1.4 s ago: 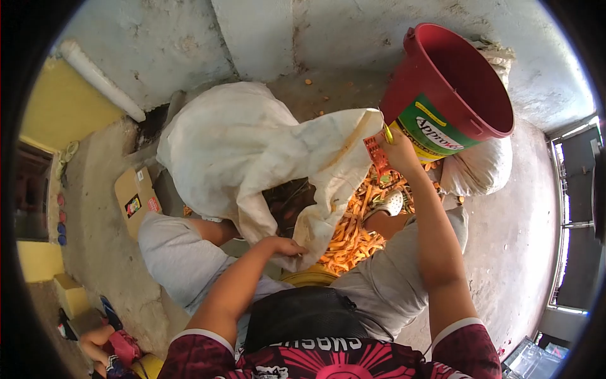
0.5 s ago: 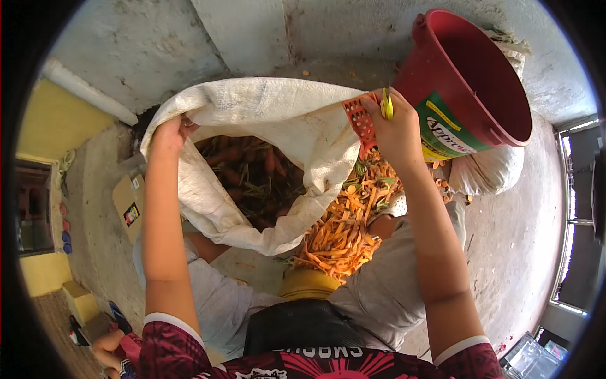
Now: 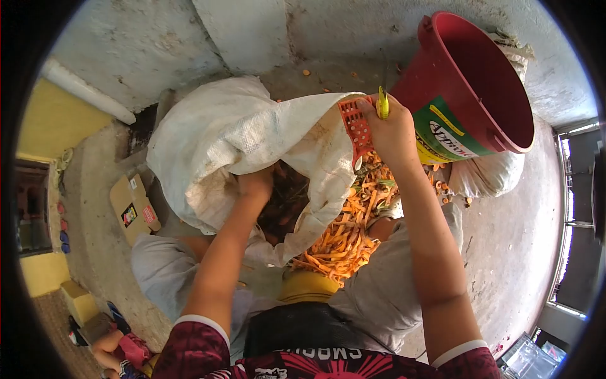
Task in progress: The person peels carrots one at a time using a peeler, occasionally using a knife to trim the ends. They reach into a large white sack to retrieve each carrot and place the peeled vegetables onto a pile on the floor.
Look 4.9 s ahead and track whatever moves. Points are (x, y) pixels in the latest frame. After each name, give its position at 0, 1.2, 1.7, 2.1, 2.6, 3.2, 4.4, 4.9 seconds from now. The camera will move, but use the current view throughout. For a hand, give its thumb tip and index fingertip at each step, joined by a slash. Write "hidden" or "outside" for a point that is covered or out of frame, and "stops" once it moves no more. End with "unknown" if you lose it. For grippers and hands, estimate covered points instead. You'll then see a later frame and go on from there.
large white woven sack: (251, 161) (254, 165) (240, 180) stops
orange plastic peeler: (356, 128) (368, 137) (410, 209) (360, 259) (339, 266) (434, 208) (333, 286) (438, 208)
yellow-handled knife: (383, 99) (387, 109) (447, 186) (404, 241) (380, 249) (465, 210) (376, 272) (473, 204)
thick carrot: hidden (287, 221) (294, 244) (334, 258) (328, 271) (335, 283) (324, 287) (339, 286)
left hand: (275, 172)/(272, 158) (263, 212)/(268, 197) (282, 224)/(304, 230) (328, 241)/(347, 245) (325, 243)/(345, 249) (334, 263)/(353, 273) (328, 254)/(348, 261) (335, 269)/(351, 283)
right hand: (362, 102)/(366, 110) (373, 114)/(380, 119) (430, 183)/(422, 189) (377, 244)/(370, 243) (360, 251)/(359, 249) (451, 201)/(446, 201) (354, 273)/(355, 262) (460, 203)/(458, 204)

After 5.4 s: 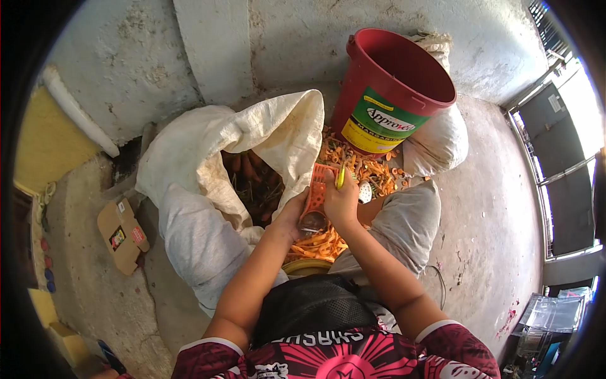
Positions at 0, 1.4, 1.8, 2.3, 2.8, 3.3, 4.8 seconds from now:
orange plastic peeler: (317, 193) (377, 143) (317, 194) (346, 166) (319, 191) (380, 139) (366, 148)
yellow-handled knife: (342, 172) (401, 133) (341, 176) (372, 151) (346, 173) (405, 128) (388, 135)
thick carrot: (313, 217) (324, 204) (313, 219) (325, 211) (315, 216) (326, 204) (324, 206)
left hand: (309, 185)/(326, 190) (318, 187)/(335, 201) (312, 188)/(327, 192) (322, 198)/(336, 209) (313, 188)/(327, 195) (324, 189)/(339, 200) (323, 190)/(341, 206)
right hand: (326, 170)/(329, 174) (391, 131)/(390, 137) (327, 171)/(329, 169) (361, 149)/(363, 155) (331, 168)/(331, 170) (394, 129)/(395, 132) (379, 135)/(381, 141)

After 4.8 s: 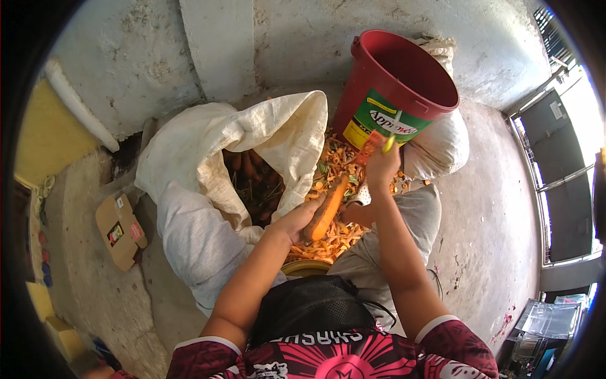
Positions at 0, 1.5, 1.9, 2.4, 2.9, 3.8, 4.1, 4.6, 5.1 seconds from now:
orange plastic peeler: (368, 151) (320, 193) (365, 151) (324, 186) (332, 181) (317, 198) (353, 164) (319, 198) (384, 146)
yellow-handled knife: (391, 138) (341, 169) (387, 136) (352, 168) (355, 164) (340, 177) (380, 148) (344, 178) (410, 139)
thick carrot: (326, 208) (316, 217) (327, 211) (320, 216) (324, 216) (315, 221) (323, 214) (316, 220) (329, 207)
left hand: (325, 192)/(342, 209) (314, 188)/(330, 194) (324, 194)/(341, 207) (315, 188)/(329, 193) (320, 195)/(336, 202) (315, 190)/(330, 198) (324, 198)/(338, 213) (315, 189)/(331, 196) (326, 196)/(335, 205)
right hand: (383, 139)/(384, 144) (332, 172)/(336, 175) (379, 139)/(382, 145) (337, 166)/(337, 168) (347, 164)/(353, 163) (328, 174)/(329, 174) (370, 148)/(372, 152) (333, 175)/(333, 175) (401, 133)/(400, 138)

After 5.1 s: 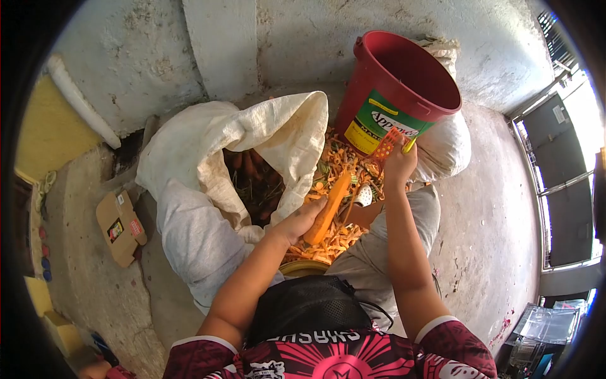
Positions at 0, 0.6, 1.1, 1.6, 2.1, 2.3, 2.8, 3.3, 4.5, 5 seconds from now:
orange plastic peeler: (384, 148) (343, 215) (315, 234) (337, 215) (338, 212) (327, 224) (329, 217) (350, 219) (333, 225) (316, 240)
yellow-handled knife: (411, 141) (345, 192) (347, 185) (348, 178) (352, 176) (327, 197) (322, 194) (343, 192) (328, 197) (339, 186)
thick carrot: (328, 208) (323, 191) (313, 193) (315, 196) (317, 191) (302, 187) (303, 204) (309, 209) (320, 195) (323, 199)
left hand: (325, 197)/(334, 206) (323, 208)/(316, 202) (329, 198)/(324, 185) (315, 197)/(313, 186) (314, 191)/(314, 178) (289, 171)/(301, 169) (315, 202)/(308, 194) (326, 208)/(323, 208) (326, 210)/(318, 206) (334, 210)/(334, 196)
right hand: (401, 135)/(401, 139) (341, 196)/(344, 195) (310, 217)/(307, 218) (333, 193)/(326, 191) (334, 190)/(328, 185) (322, 204)/(320, 199) (326, 202)/(329, 197) (344, 200)/(349, 205) (325, 209)/(326, 207) (302, 214)/(297, 207)

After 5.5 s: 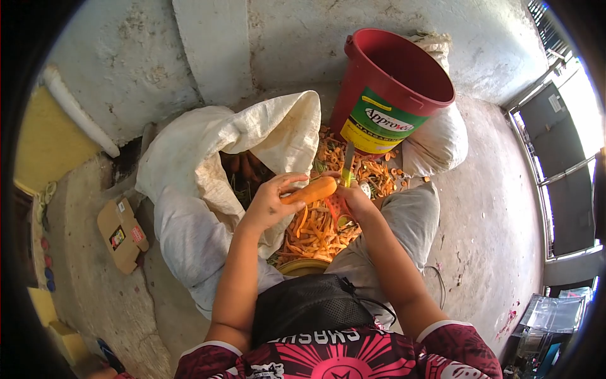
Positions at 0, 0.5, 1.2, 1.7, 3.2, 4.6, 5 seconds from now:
orange plastic peeler: (337, 208) (323, 219) (323, 221) (329, 203) (333, 132) (346, 148) (314, 180)
yellow-handled knife: (347, 170) (321, 195) (323, 195) (344, 173) (332, 119) (368, 125) (339, 152)
thick carrot: (311, 191) (297, 190) (305, 193) (304, 194) hidden hidden hidden
tapered carrot: hidden hidden hidden hidden hidden (255, 167) (289, 176)
left hand: (305, 205)/(306, 183) (300, 200)/(290, 186) (309, 203)/(301, 189) (302, 205)/(295, 192) (233, 153)/(228, 155) (255, 164)/(267, 174) (278, 162)/(295, 171)
right hand: (331, 186)/(322, 176) (319, 203)/(319, 199) (321, 203)/(323, 202) (330, 185)/(324, 188) (333, 122)/(336, 121) (352, 128)/(349, 137) (322, 155)/(317, 161)

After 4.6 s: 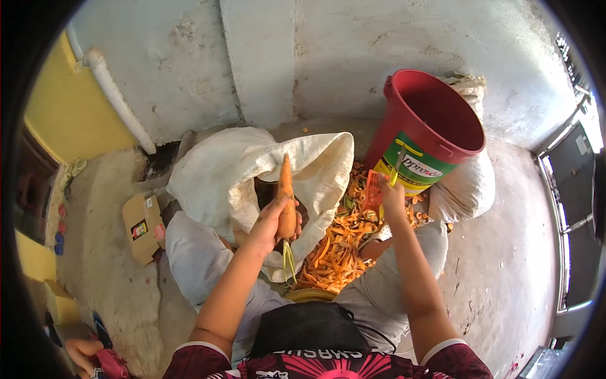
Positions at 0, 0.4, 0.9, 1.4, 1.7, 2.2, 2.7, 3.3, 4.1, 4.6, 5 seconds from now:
orange plastic peeler: (373, 191) (338, 219) (355, 256) (353, 255) (350, 254) (369, 211) (327, 215) (368, 188) (381, 183) (350, 197) (347, 197)
yellow-handled knife: (396, 171) (365, 196) (337, 241) (331, 241) (332, 241) (395, 191) (354, 200) (397, 178) (408, 179) (377, 185) (381, 186)
tapered carrot: (286, 199) (316, 211) (310, 193) (320, 200) (322, 203) (317, 213) (320, 234) (325, 224) (324, 227) (323, 239) (324, 229)
left hand: (286, 197)/(296, 207) (308, 197)/(322, 207) (310, 190)/(318, 195) (324, 203)/(327, 200) (326, 203)/(329, 204) (311, 198)/(327, 208) (321, 208)/(336, 212) (323, 211)/(336, 220) (321, 213)/(333, 220) (325, 219)/(338, 229) (323, 212)/(339, 222)
right hand: (381, 173)/(377, 181) (348, 197)/(343, 202) (347, 248)/(351, 241) (343, 248)/(348, 242) (342, 246)/(348, 242) (377, 193)/(370, 197) (341, 194)/(341, 196) (383, 174)/(377, 178) (395, 172)/(391, 174) (366, 179)/(365, 184) (362, 180)/(358, 185)

